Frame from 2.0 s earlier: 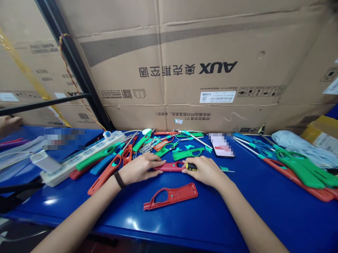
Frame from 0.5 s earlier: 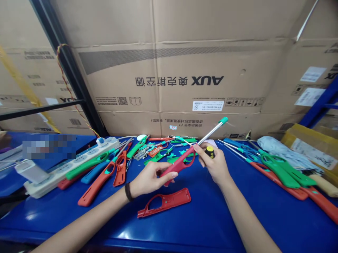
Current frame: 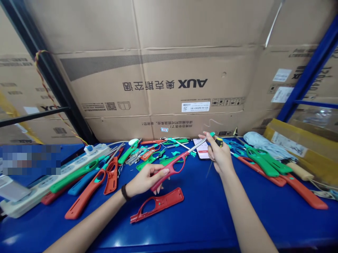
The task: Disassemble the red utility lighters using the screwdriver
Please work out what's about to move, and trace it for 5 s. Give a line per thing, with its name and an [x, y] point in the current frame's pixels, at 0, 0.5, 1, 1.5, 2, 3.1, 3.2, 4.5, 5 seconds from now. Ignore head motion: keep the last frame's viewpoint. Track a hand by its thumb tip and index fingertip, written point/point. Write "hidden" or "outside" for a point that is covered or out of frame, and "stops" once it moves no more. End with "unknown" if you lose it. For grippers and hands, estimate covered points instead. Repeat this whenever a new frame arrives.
pinkish-red utility lighter: [175, 166] [174, 161] [173, 163] [174, 161] [170, 161] [176, 183] stops
black and yellow screwdriver: [218, 143] [204, 148] [199, 151] [199, 149] [198, 151] [193, 149] [193, 150] [187, 155] [186, 155]
left hand: [170, 170]/[167, 179] [169, 168]/[168, 176] [169, 169]/[166, 178] [173, 169]/[168, 179] [161, 158]/[167, 175] [140, 178]/[139, 172] [140, 176]/[138, 174] [153, 175]/[154, 176] [156, 175]/[156, 178]
right hand: [209, 133]/[205, 132] [188, 143]/[187, 145] [185, 147]/[190, 153] [184, 145]/[188, 152] [184, 150]/[188, 157] [184, 149]/[187, 142] [184, 151]/[187, 144] [181, 156]/[180, 150] [181, 157]/[180, 150]

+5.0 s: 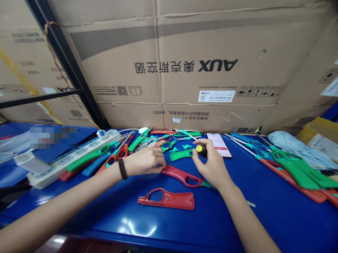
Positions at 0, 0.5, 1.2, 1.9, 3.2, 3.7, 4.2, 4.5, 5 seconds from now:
pinkish-red utility lighter: [189, 179] [189, 178] [210, 193] [203, 188] [202, 187] [202, 186] [202, 187] [202, 188] [200, 186]
black and yellow screwdriver: [201, 151] [202, 151] [212, 141] [198, 148] [194, 153] [197, 154] [193, 153] [193, 153] [195, 157]
left hand: [166, 168]/[165, 170] [164, 174]/[166, 170] [189, 191]/[187, 175] [190, 192]/[189, 175] [190, 191]/[189, 175] stops
right hand: [195, 152]/[195, 144] [196, 152]/[195, 144] [219, 133]/[210, 127] [204, 140]/[194, 136] [199, 146]/[193, 146] [197, 149]/[198, 147] [198, 148]/[193, 146] [200, 147]/[192, 146] [194, 153]/[192, 148]

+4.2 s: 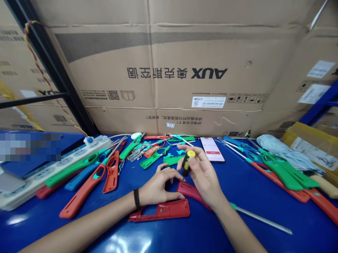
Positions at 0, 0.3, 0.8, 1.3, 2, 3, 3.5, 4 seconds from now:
pinkish-red utility lighter: [198, 195] [198, 196] [195, 195] [194, 195] [196, 195] [195, 195] [196, 195] [207, 205]
black and yellow screwdriver: [187, 162] [188, 162] [190, 166] [184, 166] [186, 165] [189, 165] [182, 167] [205, 155]
right hand: [192, 156]/[188, 154] [195, 155]/[187, 154] [189, 162]/[186, 157] [190, 161]/[183, 160] [192, 157]/[185, 159] [195, 155]/[180, 159] [178, 168]/[177, 162] [214, 145]/[210, 140]

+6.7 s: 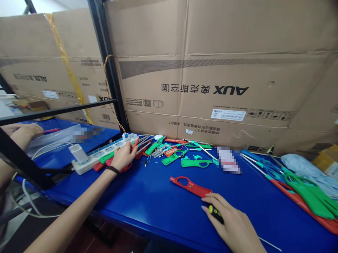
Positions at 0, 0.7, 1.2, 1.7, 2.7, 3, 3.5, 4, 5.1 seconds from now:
black and yellow screwdriver: [216, 214] [242, 208] [242, 208] [243, 209] [244, 209] [244, 208] [250, 208] [210, 176] [212, 175]
dark red lighter casing half: [192, 188] [222, 181] [222, 180] [223, 181] [223, 181] [223, 179] [231, 183] [248, 209] [248, 209]
orange lighter casing half: hidden [140, 152] [140, 147] [145, 151] [173, 180] [188, 196] [180, 181] [171, 175] [169, 170]
orange lighter casing half: hidden hidden hidden hidden hidden [198, 183] [201, 177] [193, 178] [197, 176]
left hand: [137, 146]/[134, 150] [143, 155]/[138, 155] [142, 150]/[138, 149] [148, 155]/[147, 154] unknown
right hand: [209, 206]/[203, 201] [236, 199]/[231, 196] [236, 199]/[232, 196] [236, 199]/[231, 196] [233, 199]/[231, 195] [232, 198]/[232, 195] [238, 197]/[239, 199] [204, 174]/[202, 172] [204, 182]/[205, 176]

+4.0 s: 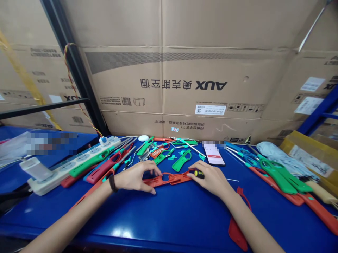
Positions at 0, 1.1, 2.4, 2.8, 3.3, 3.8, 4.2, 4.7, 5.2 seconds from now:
black and yellow screwdriver: [198, 174] [199, 171] [197, 173] [198, 172] [208, 165] [205, 168] [197, 175] [199, 171] [203, 165]
orange lighter casing half: [181, 179] [185, 175] [184, 173] [184, 171] [196, 163] [193, 171] [184, 178] [192, 182] [194, 182]
orange lighter casing half: [157, 152] [157, 152] [158, 152] [153, 144] [186, 187] [190, 188] [191, 197] stops
metal lighter nozzle with igniter wires: hidden hidden hidden hidden [168, 142] [168, 142] [168, 142] [163, 143] [165, 133]
left hand: [157, 194]/[161, 177] [144, 154]/[142, 153] [155, 157]/[157, 158] [148, 143]/[149, 145] [165, 186]/[164, 186] [177, 204]/[177, 186] [165, 164]/[162, 165] [157, 147]/[156, 146] [161, 136]/[158, 138]
right hand: [191, 173]/[190, 171] [192, 180]/[193, 173] [194, 179]/[187, 172] [193, 177]/[187, 171] [202, 170]/[199, 164] [198, 178]/[195, 169] [189, 185]/[186, 176] [191, 174]/[189, 173] [193, 165]/[191, 166]

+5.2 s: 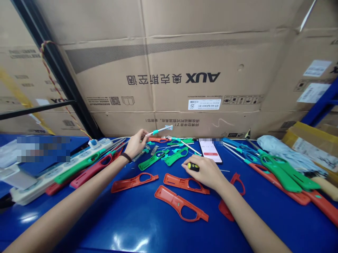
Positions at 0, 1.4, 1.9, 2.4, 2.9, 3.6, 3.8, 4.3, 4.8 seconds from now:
black and yellow screwdriver: [193, 167] [201, 169] [210, 164] [216, 170] stops
orange lighter casing half: [186, 184] [186, 184] [185, 187] [178, 183] [174, 183] stops
metal lighter nozzle with igniter wires: [155, 132] [192, 172] [204, 178] [203, 178] [204, 180] [201, 183] [196, 185] [191, 177] [190, 179]
left hand: [152, 136]/[150, 138] [174, 183]/[174, 176] [175, 191]/[172, 180] [171, 188]/[171, 179] [168, 190]/[169, 179] [173, 178]/[172, 180] [172, 177]/[171, 177] [171, 175]/[168, 177] [172, 180]/[172, 179]
right hand: [185, 165]/[183, 166] [195, 174]/[194, 172] [201, 165]/[205, 167] [179, 174]/[179, 176] [180, 175]/[177, 178] [177, 174]/[175, 175] [178, 172]/[178, 173] [183, 179]/[184, 179] [181, 182]/[180, 175]

